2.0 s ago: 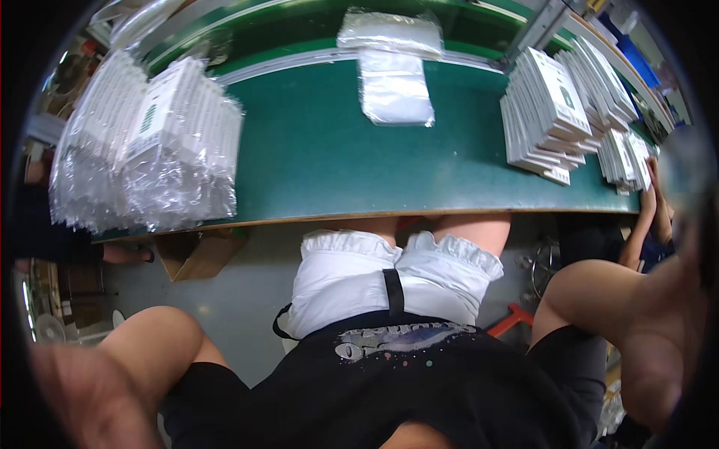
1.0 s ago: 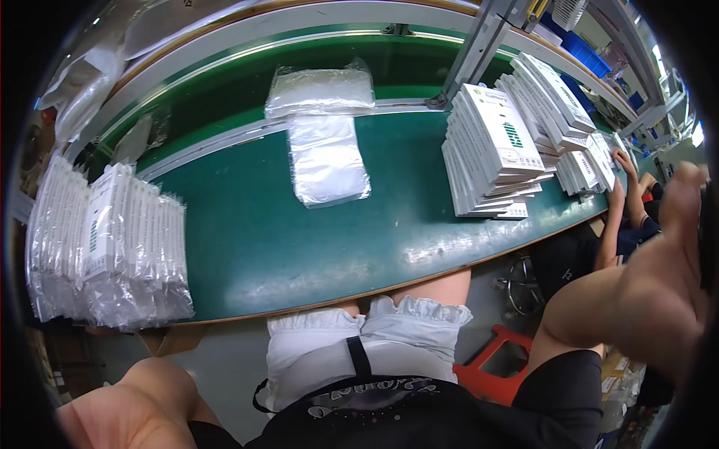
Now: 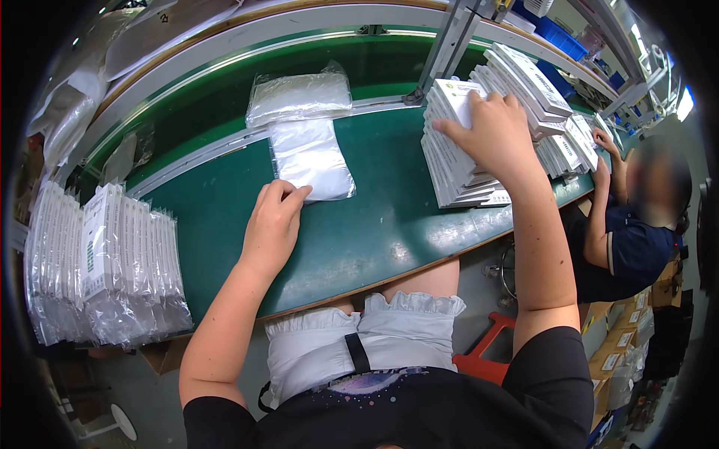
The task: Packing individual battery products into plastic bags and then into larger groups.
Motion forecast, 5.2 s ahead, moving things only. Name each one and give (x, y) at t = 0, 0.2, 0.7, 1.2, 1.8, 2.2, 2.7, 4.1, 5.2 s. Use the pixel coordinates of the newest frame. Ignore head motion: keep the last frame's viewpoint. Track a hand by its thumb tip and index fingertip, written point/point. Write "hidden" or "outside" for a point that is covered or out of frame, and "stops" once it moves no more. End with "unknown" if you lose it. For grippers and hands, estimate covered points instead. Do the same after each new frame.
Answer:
white battery box: (463, 108) (448, 106) (339, 248) (327, 232) (294, 233) (448, 260) (319, 256) (91, 234) (86, 239)
white battery box: hidden hidden (476, 125) (476, 125) (476, 125) (476, 125) (476, 125) (476, 125) (359, 236)
clear plastic bag: (311, 159) (311, 164) (312, 162) (312, 160) (279, 212) (412, 256) (313, 263) (93, 239) (86, 247)
left hand: (299, 204)/(307, 190) (296, 198)/(301, 186) (302, 202)/(304, 191) (281, 209)/(283, 201) (276, 217)/(286, 204) (302, 244)/(342, 238) (277, 293)/(290, 238) (105, 255)/(76, 221) (303, 193)/(304, 186)
right hand: (444, 118)/(475, 97) (435, 129)/(454, 100) (345, 222)/(323, 201) (328, 221)/(326, 193) (330, 282)/(334, 210) (378, 245)/(368, 228) (372, 220)/(367, 212) (511, 97)/(503, 89) (368, 203)/(342, 189)

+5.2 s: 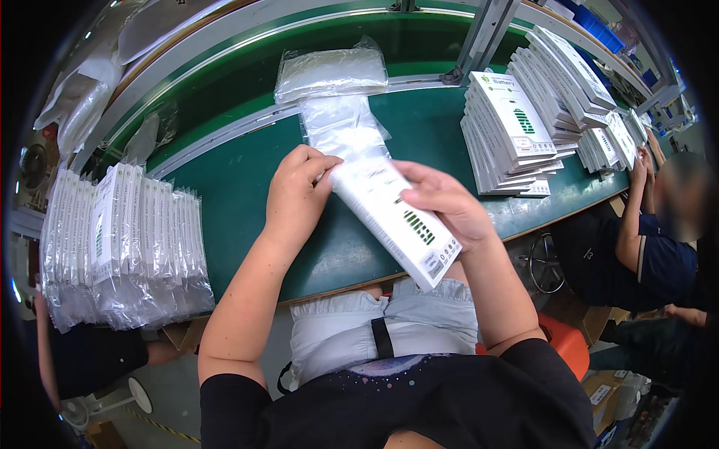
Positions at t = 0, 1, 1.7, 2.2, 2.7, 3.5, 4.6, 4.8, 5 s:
white battery box: (395, 220) (376, 217) (445, 254) (347, 244) (105, 215) (97, 222) stops
white battery box: (513, 114) (513, 114) (513, 114) (513, 114) (513, 114) (484, 115) (377, 250) (379, 242) (381, 253)
clear plastic bag: (346, 137) (358, 158) (432, 257) (341, 250) (106, 221) (97, 231) stops
left hand: (336, 172)/(337, 165) (336, 214)/(329, 198) (358, 262)/(382, 242) (309, 287)/(321, 228) (106, 237)/(90, 209) (326, 190)/(339, 173) (335, 198)/(337, 189) (325, 195)/(327, 189) (323, 198)/(324, 196)
right hand: (406, 185)/(378, 170) (388, 204)/(394, 213) (437, 264)/(427, 250) (416, 218)/(415, 187) (438, 193)/(436, 193) (474, 143)/(494, 104) (387, 225)/(362, 200) (387, 223)/(360, 198) (383, 233)/(365, 203)

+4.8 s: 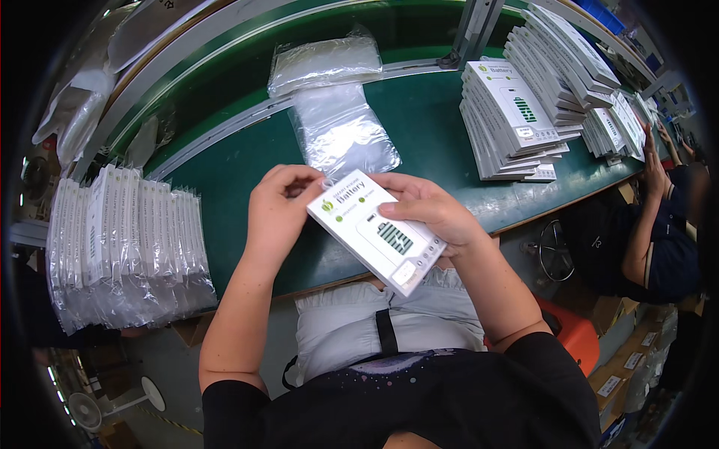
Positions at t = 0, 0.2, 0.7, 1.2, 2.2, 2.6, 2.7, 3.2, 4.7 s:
white battery box: (376, 231) (381, 242) (377, 217) (376, 238) (343, 168) (396, 235) (386, 220) (185, 269) (96, 228)
clear plastic bag: (343, 137) (326, 147) (343, 137) (311, 149) (347, 179) (390, 238) (378, 228) (170, 287) (97, 235)
left hand: (322, 185)/(323, 179) (320, 188)/(322, 186) (306, 206)/(304, 189) (310, 201)/(313, 191) (341, 236)/(360, 213) (354, 244)/(391, 232) (345, 250)/(365, 217) (167, 346)/(146, 278) (210, 235)/(216, 193)
right hand: (384, 211)/(358, 187) (382, 222)/(364, 192) (385, 200)/(383, 163) (376, 220)/(366, 185) (377, 235)/(395, 148) (355, 305)/(330, 292) (347, 303)/(324, 284) (257, 153)/(274, 170) (211, 21)/(220, 17)

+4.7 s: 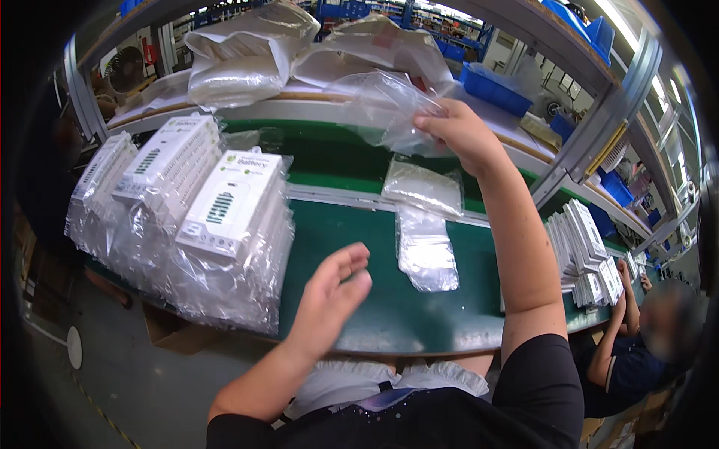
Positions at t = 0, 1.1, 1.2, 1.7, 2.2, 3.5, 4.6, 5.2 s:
loose clear plastic bags: (388, 110) (385, 277) (382, 281) (388, 297) (408, 281) (369, 297) (416, 284) (413, 321)
left hand: (361, 278)/(358, 248) (376, 268)/(379, 273) (381, 272)/(382, 273) (357, 289)/(361, 287) (351, 284)/(359, 283) (330, 286)/(343, 287) (385, 303)/(391, 313) (415, 292)/(421, 284)
right hand: (414, 123)/(413, 121) (426, 302)/(449, 265) (408, 310)/(419, 274) (452, 281)/(439, 280) (486, 257)/(474, 254) (428, 289)/(416, 291) (464, 262)/(451, 253) (432, 316)/(416, 296)

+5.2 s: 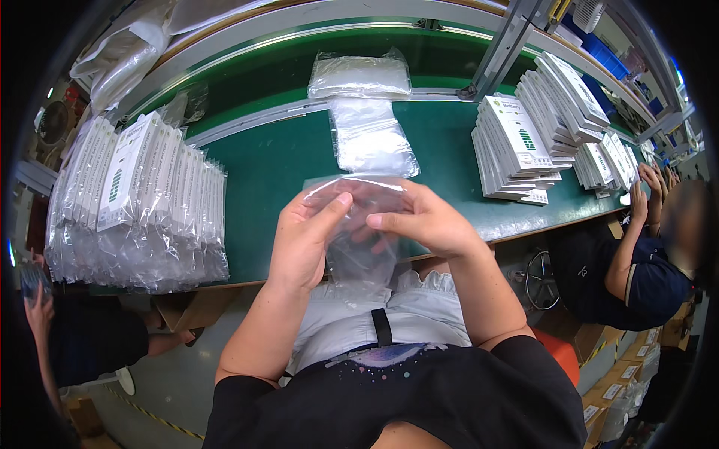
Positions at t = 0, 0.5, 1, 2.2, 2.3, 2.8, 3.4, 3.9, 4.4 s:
loose clear plastic bags: (362, 230) (371, 109) (370, 133) (364, 116) (366, 115) (368, 128) (368, 136) stops
thick pack of plastic bags: (359, 76) (359, 76) (359, 76) (391, 42) (394, 41) (368, 84) stops
left hand: (344, 194)/(353, 183) (353, 74)/(340, 59) (387, 179)/(382, 141) (377, 169)/(381, 147) (376, 166)/(380, 145) (381, 171)/(381, 148) (365, 223)/(361, 191) (369, 244)/(367, 222) (354, 228)/(354, 208)
right hand: (372, 219)/(355, 198) (395, 138)/(393, 138) (393, 126)/(397, 133) (436, 33)/(431, 33) (438, 36)/(432, 35) (408, 81)/(422, 76) outside outside outside

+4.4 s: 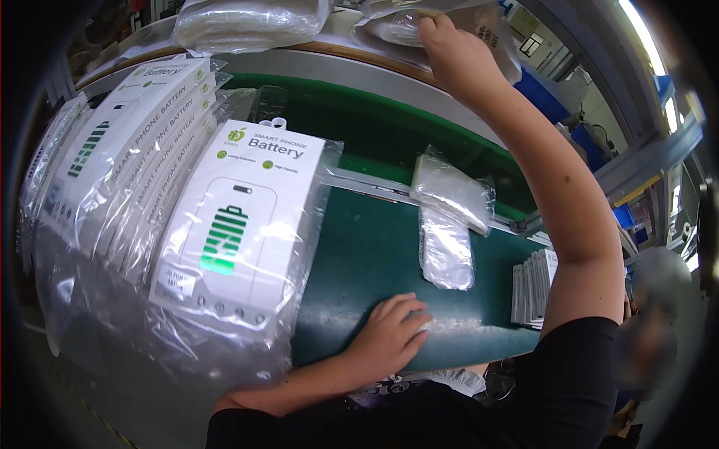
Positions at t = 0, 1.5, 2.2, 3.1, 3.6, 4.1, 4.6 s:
wrapped pack of plastic bags: (399, 28) (389, 321) (413, 318) (405, 329) (402, 366) (430, 366) (447, 356)
folded stack of plastic bags: hidden hidden hidden (404, 366) (405, 394) (457, 391) (509, 322)
left hand: (426, 337)/(429, 319) (380, 322)/(373, 276) (432, 347)/(428, 347) (368, 348)/(364, 348) (374, 337)/(396, 346) (413, 350)/(431, 344) (419, 330)/(441, 317)
right hand: (442, 48)/(429, 27) (498, 355)/(476, 356) (468, 360)/(471, 359) (405, 376)/(388, 355) (424, 405)/(406, 388) (486, 395)/(463, 364) (540, 335)/(526, 314)

